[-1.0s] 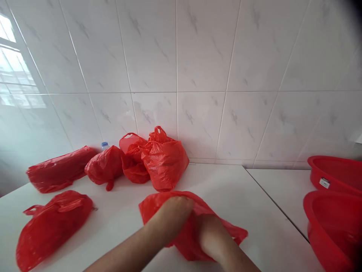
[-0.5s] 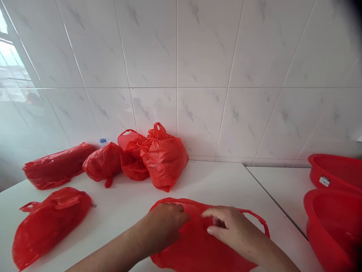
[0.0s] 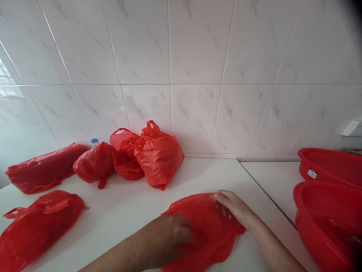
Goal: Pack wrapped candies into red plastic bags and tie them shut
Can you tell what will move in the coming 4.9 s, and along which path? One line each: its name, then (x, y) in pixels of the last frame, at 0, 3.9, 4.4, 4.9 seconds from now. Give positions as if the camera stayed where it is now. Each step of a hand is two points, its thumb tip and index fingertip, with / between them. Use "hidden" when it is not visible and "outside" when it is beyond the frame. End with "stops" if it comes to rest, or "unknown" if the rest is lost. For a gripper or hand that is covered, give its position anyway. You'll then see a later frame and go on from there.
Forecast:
left hand: (181, 247)/(186, 257) (175, 212)/(175, 199) stops

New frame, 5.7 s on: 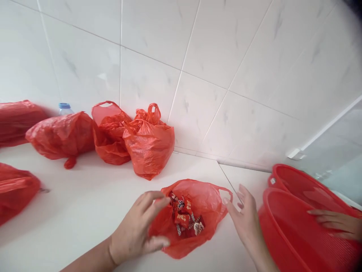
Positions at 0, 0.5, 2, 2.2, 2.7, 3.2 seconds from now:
red plastic bag: (189, 216) (194, 215) (221, 216) (212, 217) (216, 215) hidden
handful of small wrapped candies: (196, 225) (192, 217) hidden hidden hidden hidden
left hand: (170, 231)/(170, 200) (162, 196)/(160, 200) (197, 184)/(197, 193) (196, 186)/(194, 195) (197, 197)/(201, 207) unknown
right hand: (226, 197)/(239, 184) (233, 179)/(232, 182) (230, 191)/(207, 201) (209, 194)/(200, 181) (213, 173)/(205, 173) (199, 178)/(194, 179)

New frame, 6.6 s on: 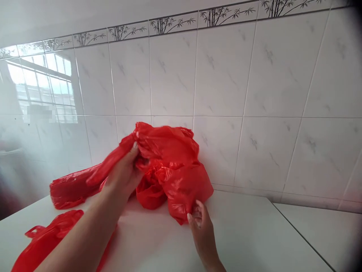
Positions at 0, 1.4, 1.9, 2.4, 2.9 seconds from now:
red plastic bag: (165, 145) (235, 235) (250, 225) (258, 236) (256, 228)
crumpled red plastic bag: (113, 162) (198, 231) (214, 199) (200, 229) (189, 226)
left hand: (137, 143)/(140, 144) (213, 253)/(223, 232) (212, 212)/(209, 205) (252, 268)/(255, 238) (216, 224)/(216, 218)
right hand: (193, 213)/(197, 201) (256, 259)/(252, 256) (308, 262)/(310, 263) outside/(263, 262) outside/(332, 268)

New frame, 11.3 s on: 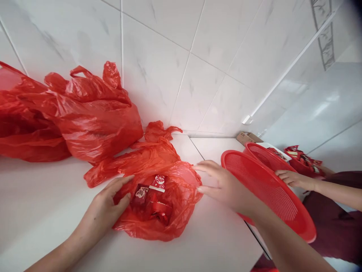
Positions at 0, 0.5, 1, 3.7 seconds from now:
red plastic bag: (158, 202) (160, 201) (161, 201) (164, 190)
red wrapped chocolate candies: (153, 198) (153, 198) (153, 198) (165, 202)
left hand: (131, 193)/(133, 178) (130, 193)/(133, 179) (130, 194)/(134, 180) (150, 172)/(156, 181)

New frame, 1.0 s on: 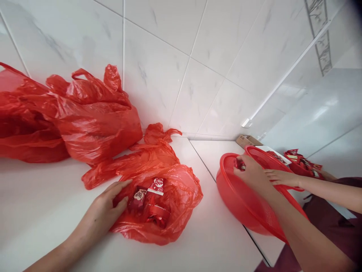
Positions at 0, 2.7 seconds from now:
red plastic bag: (158, 204) (161, 193)
red wrapped chocolate candies: (151, 201) (161, 205)
left hand: (127, 196)/(132, 182) (146, 175)/(153, 183)

